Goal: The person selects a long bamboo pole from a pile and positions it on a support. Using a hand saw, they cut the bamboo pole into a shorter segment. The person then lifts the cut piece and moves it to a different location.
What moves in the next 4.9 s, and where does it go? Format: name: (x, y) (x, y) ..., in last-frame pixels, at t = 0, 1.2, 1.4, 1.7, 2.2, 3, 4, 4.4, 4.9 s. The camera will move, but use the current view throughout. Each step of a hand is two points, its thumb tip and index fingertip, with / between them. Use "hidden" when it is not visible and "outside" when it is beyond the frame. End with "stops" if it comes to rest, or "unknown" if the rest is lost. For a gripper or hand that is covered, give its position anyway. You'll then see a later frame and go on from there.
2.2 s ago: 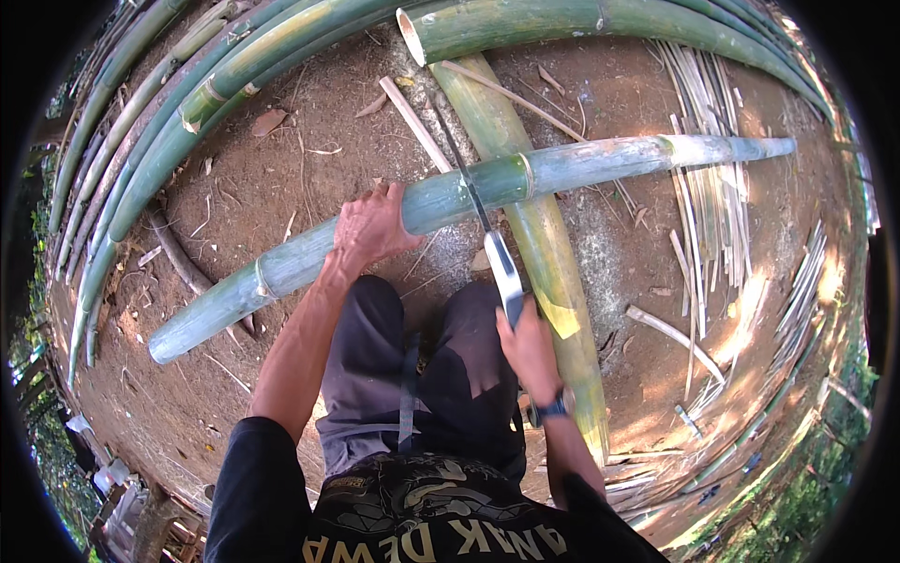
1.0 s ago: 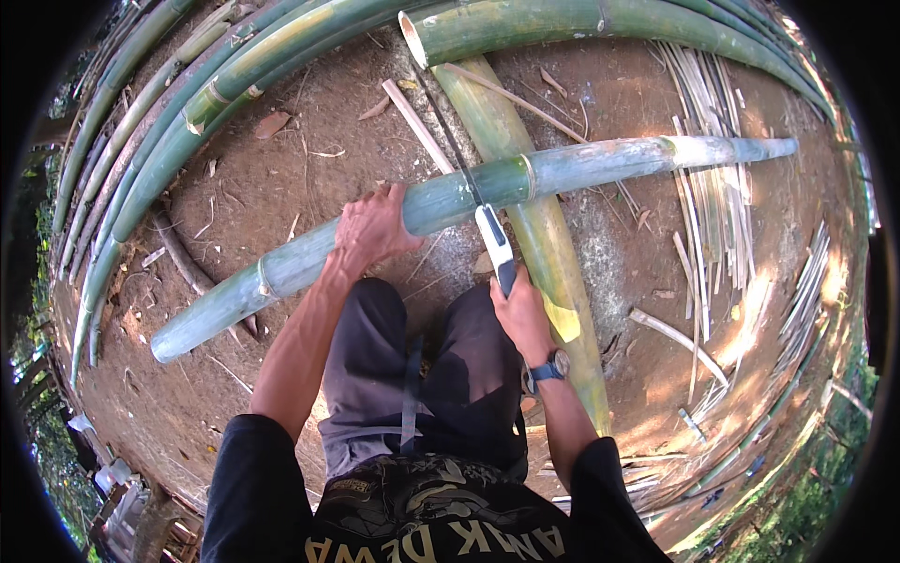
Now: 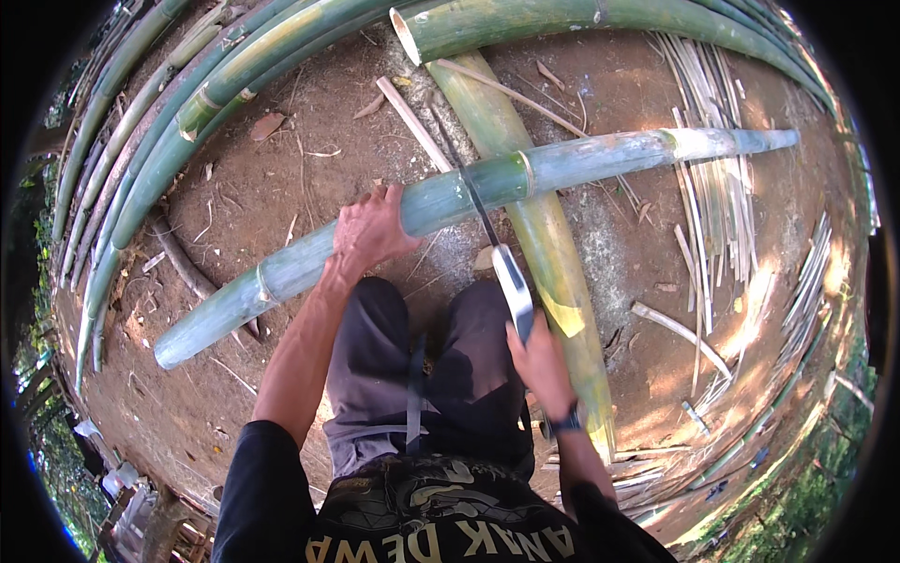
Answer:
hand saw with white handle: (498, 248) (489, 207) (509, 283) (479, 193) (483, 196) (481, 193) (479, 189) (475, 191) (513, 289)
right hand: (508, 327)/(528, 317) (501, 300)/(521, 298) (511, 349)/(530, 344) (497, 285)/(515, 285) (496, 288)/(515, 287) (497, 282)/(517, 284) (491, 264)/(510, 262) (479, 246)/(498, 241) (509, 323)/(527, 312)

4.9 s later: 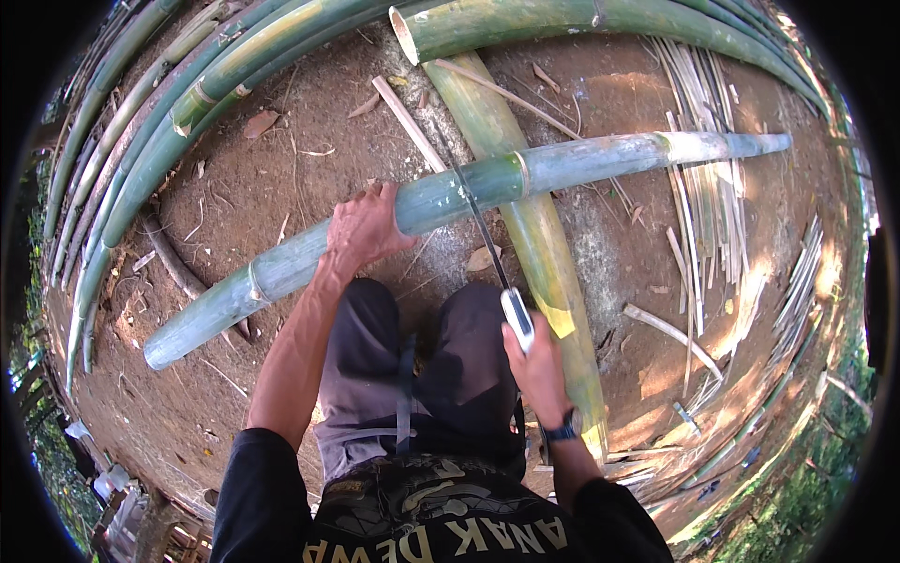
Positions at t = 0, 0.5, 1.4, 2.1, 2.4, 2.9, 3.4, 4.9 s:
hand saw with white handle: (508, 290) (497, 266) (528, 346) (492, 248) (489, 224) (482, 210) (491, 250) (516, 307)
right hand: (504, 324)/(522, 313) (494, 303)/(505, 298) (517, 365)/(520, 364) (498, 302)/(503, 303) (498, 292)/(503, 298) (487, 274)/(496, 285) (494, 305)/(501, 310) (507, 329)/(514, 336)

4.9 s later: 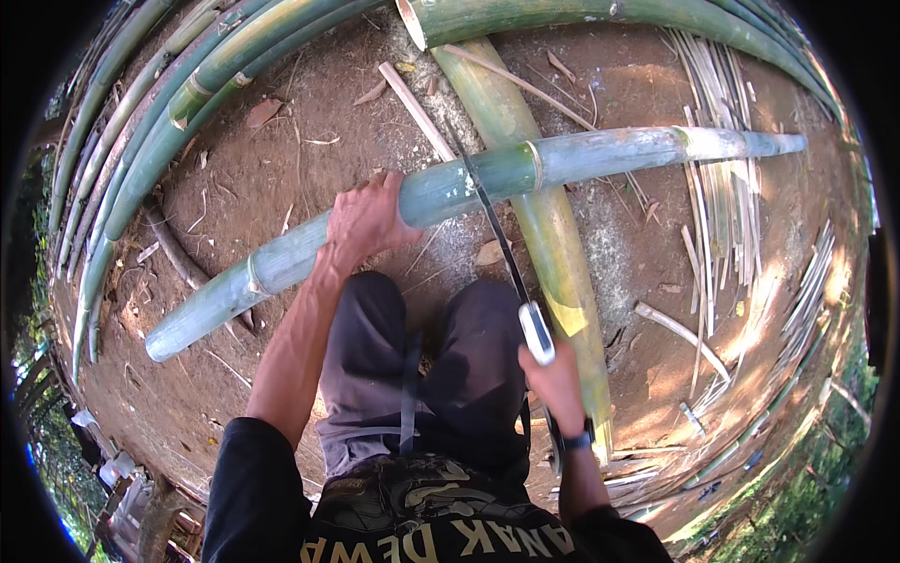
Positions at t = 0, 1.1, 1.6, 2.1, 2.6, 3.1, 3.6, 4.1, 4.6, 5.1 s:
hand saw with white handle: (527, 305) (505, 242) (523, 302) (541, 340) (534, 322) (519, 275) (503, 219) (493, 195) (497, 212) (507, 252)
right hand: (517, 328)/(523, 336) (507, 300)/(512, 309) (520, 339)/(525, 342) (527, 354)/(531, 354) (524, 344)/(527, 345) (512, 311)/(517, 316) (509, 278)/(515, 285) (497, 262)/(507, 273) (499, 276)/(506, 284) (511, 308)/(517, 316)

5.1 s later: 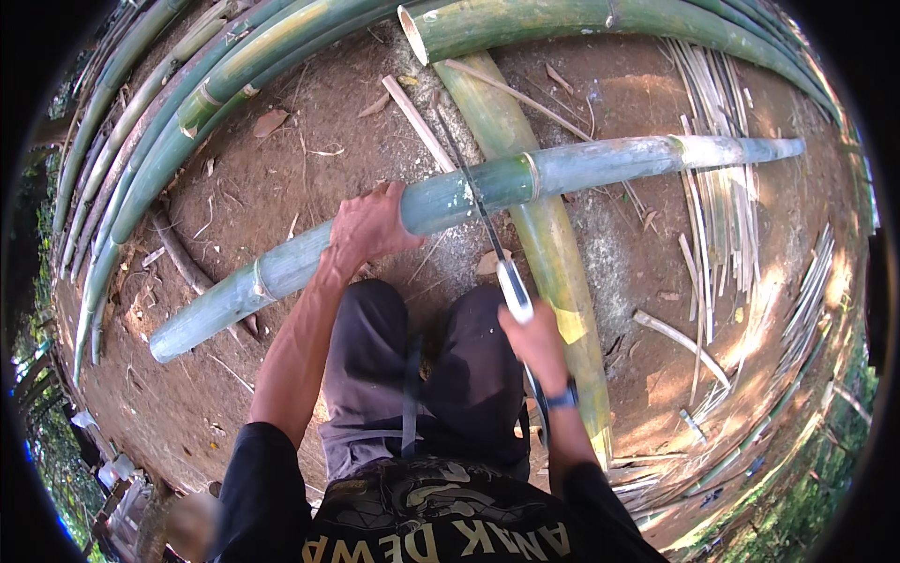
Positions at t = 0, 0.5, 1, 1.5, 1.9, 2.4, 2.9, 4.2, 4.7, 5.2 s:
hand saw with white handle: (503, 260) (528, 329) (539, 346) (535, 332) (538, 351) (538, 341) (521, 296) (535, 336) (526, 295) (503, 253)
right hand: (508, 315)/(514, 323) (518, 354)/(523, 356) (525, 368)/(529, 369) (520, 353)/(523, 351) (524, 376)/(528, 371) (525, 365)/(529, 361) (513, 331)/(518, 333) (523, 357)/(528, 355) (511, 329)/(517, 335) (506, 302)/(513, 310)

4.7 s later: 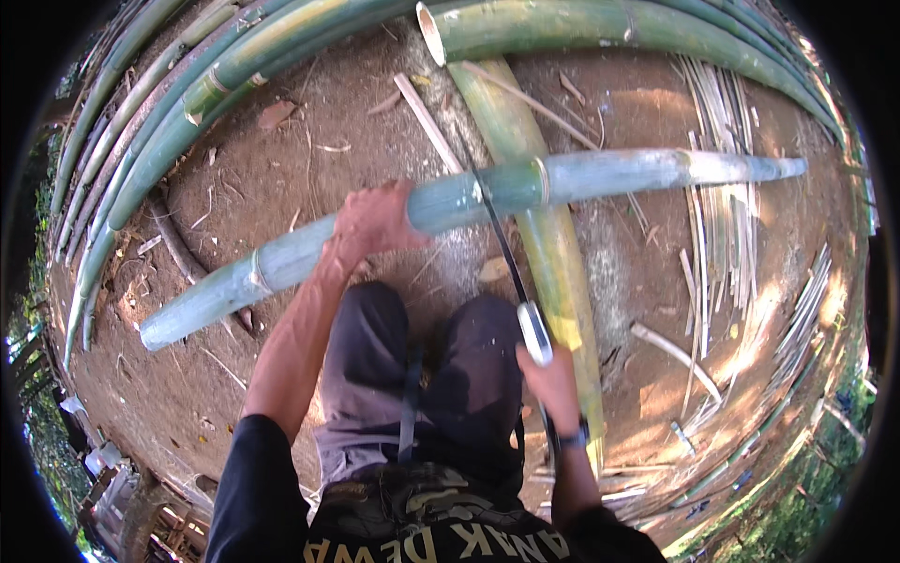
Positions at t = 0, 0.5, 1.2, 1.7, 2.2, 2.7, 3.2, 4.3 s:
hand saw with white handle: (526, 304) (506, 262) (518, 307) (528, 324) (531, 333) (499, 212) (515, 284) (505, 251)
left hand: (422, 248)/(402, 198) (427, 235)/(408, 181) (424, 244)/(404, 194) (424, 238)/(403, 190) (423, 234)/(403, 187) (432, 234)/(413, 184) (428, 236)/(410, 189) (426, 229)/(410, 183)
right hand: (511, 338)/(516, 344) (507, 310)/(513, 318) (514, 347)/(518, 357) (515, 351)/(518, 355) (518, 358)/(522, 360) (495, 258)/(500, 274) (509, 323)/(515, 331) (504, 308)/(510, 323)

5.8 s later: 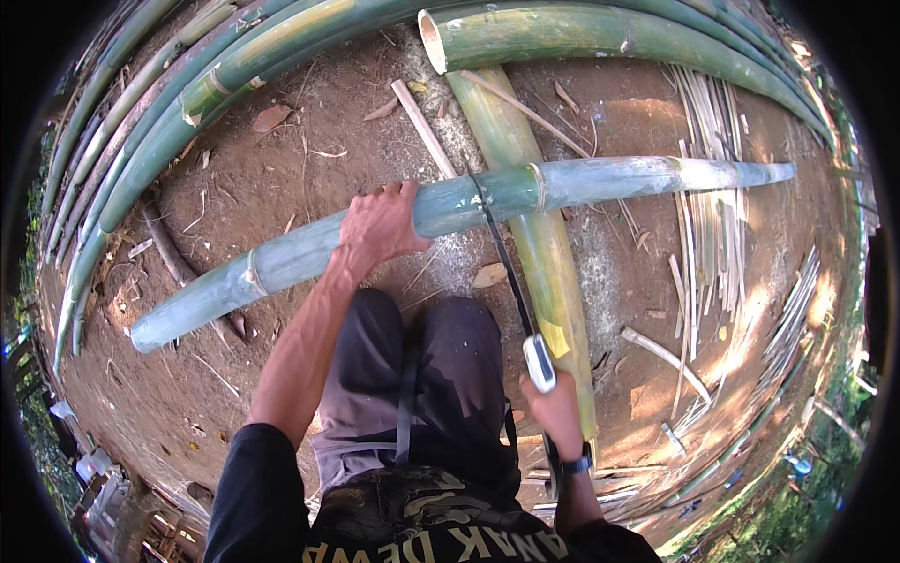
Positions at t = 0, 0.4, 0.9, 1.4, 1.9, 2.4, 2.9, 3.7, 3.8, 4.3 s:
hand saw with white handle: (532, 338) (531, 346) (526, 311) (512, 268) (490, 234) (483, 219) (482, 216) (532, 335) (513, 267) (502, 226)
right hand: (520, 368)/(523, 373) (516, 368)/(522, 381) (515, 346)/(520, 357) (509, 324)/(515, 338) (490, 290)/(495, 302) (477, 252)/(494, 265) (479, 257)/(502, 237) (520, 355)/(540, 345) (508, 308)/(530, 303) (500, 284)/(523, 283)

